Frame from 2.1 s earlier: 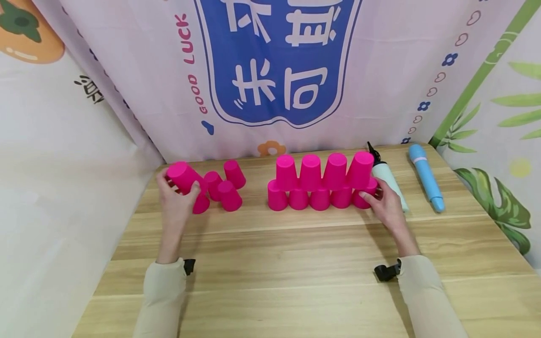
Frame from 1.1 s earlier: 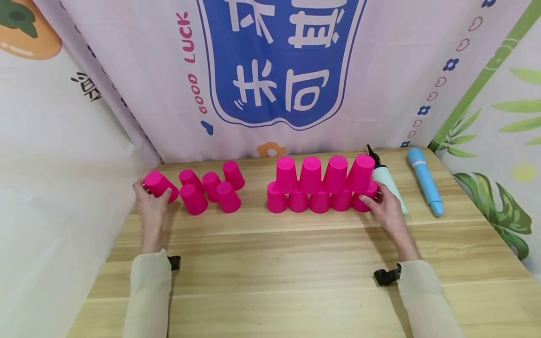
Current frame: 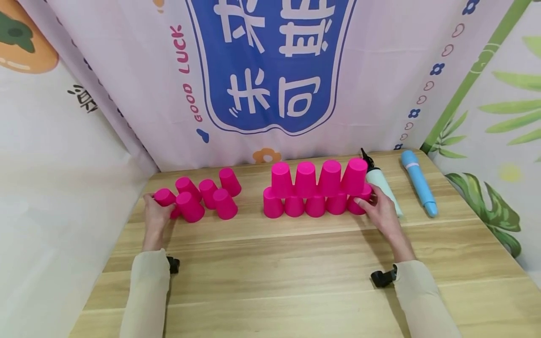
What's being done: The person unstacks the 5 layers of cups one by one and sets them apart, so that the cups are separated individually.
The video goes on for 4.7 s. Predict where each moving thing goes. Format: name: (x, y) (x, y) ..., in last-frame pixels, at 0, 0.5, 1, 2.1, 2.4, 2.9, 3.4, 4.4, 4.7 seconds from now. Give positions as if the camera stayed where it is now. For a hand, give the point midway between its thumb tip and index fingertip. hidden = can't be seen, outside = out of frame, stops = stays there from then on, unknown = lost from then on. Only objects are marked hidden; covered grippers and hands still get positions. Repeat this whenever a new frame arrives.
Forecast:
pink plastic cup: (281, 179) (281, 179) (281, 179) (278, 177) (266, 177) (244, 183) (224, 189) (174, 197) (162, 203)
left hand: (156, 201) (156, 181) (259, 171) (271, 171) (259, 171) (236, 178) (216, 184) (167, 193) (152, 195)

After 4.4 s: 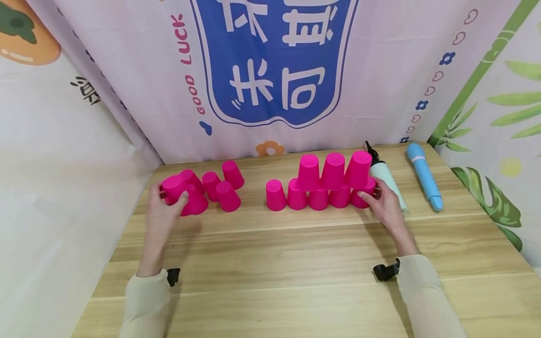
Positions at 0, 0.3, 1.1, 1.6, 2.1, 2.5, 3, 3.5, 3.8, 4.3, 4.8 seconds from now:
pink plastic cup: (177, 191) (164, 196) (166, 208) (172, 211) (171, 211) (165, 211) stops
pink plastic cup: (309, 172) (309, 172) (309, 172) (309, 172) (309, 172) (309, 172) (309, 172) (309, 172) (309, 172) (296, 174) (276, 181)
left hand: (170, 186) (155, 188) (156, 202) (162, 205) (162, 205) (155, 192) (268, 164) (303, 163) (304, 164) (290, 167) (269, 174)

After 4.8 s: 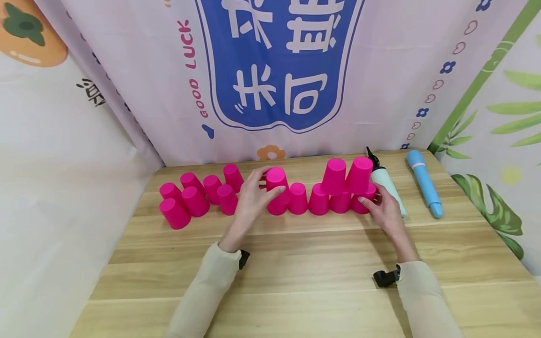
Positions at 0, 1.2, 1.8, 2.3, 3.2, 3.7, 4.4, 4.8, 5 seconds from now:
pink plastic cup: (277, 185) (223, 189) (202, 194) (205, 205) (208, 210) stops
left hand: (271, 178) (215, 182) (194, 186) (197, 198) (200, 203) (199, 203) (196, 200) (240, 192) (276, 183)

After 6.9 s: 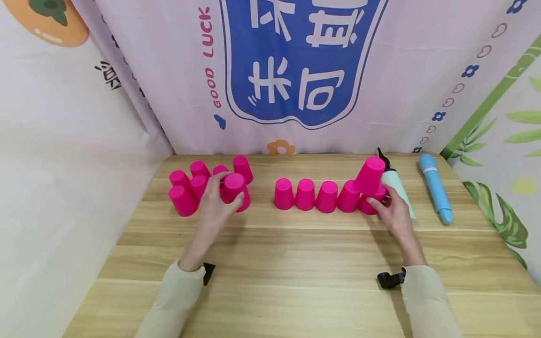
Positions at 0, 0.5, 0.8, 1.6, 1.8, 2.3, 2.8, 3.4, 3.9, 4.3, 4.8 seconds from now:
pink plastic cup: (234, 191) (201, 195) (194, 197) (193, 205) (194, 206) (196, 208) stops
pink plastic cup: (369, 175) (369, 175) (369, 175) (369, 175) (369, 175) (369, 175) (369, 175) (369, 175) (373, 173) (364, 171) (329, 167)
left hand: (229, 184) (193, 188) (185, 189) (183, 198) (184, 199) (186, 202) (197, 191) (356, 164) (370, 167) (361, 165) (325, 162)

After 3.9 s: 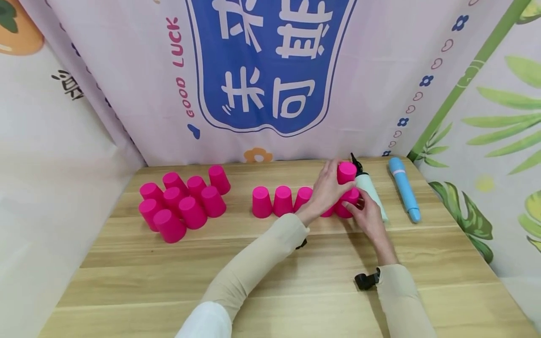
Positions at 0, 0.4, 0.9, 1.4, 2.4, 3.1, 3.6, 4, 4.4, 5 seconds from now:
pink plastic cup: (347, 177) (338, 175) (304, 173) (276, 175) (227, 184) (207, 199) (210, 210) (212, 213) (213, 216) (212, 220)
left hand: (342, 171) (334, 169) (300, 167) (271, 169) (220, 177) (202, 193) (204, 203) (205, 207) (207, 210) (223, 192)

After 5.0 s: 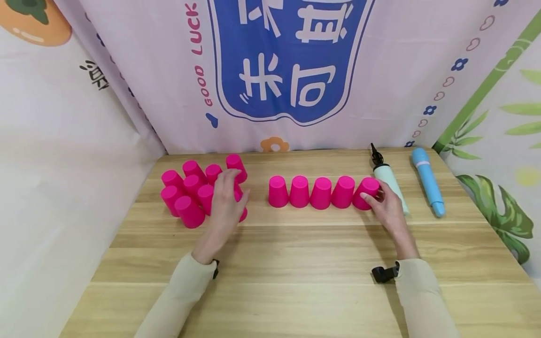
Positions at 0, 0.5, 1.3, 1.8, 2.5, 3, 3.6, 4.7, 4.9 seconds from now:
pink plastic cup: (278, 192) (280, 192) (267, 201) (240, 221) (213, 217) (212, 217) (206, 212) stops
pink plastic cup: (299, 192) (299, 192) (299, 192) (299, 192) (299, 192) (299, 192) (299, 192) (275, 186) (265, 182)
left hand: (240, 182) (275, 185) (261, 191) (234, 211) (205, 208) (204, 208) (242, 191) (271, 175) (259, 170)

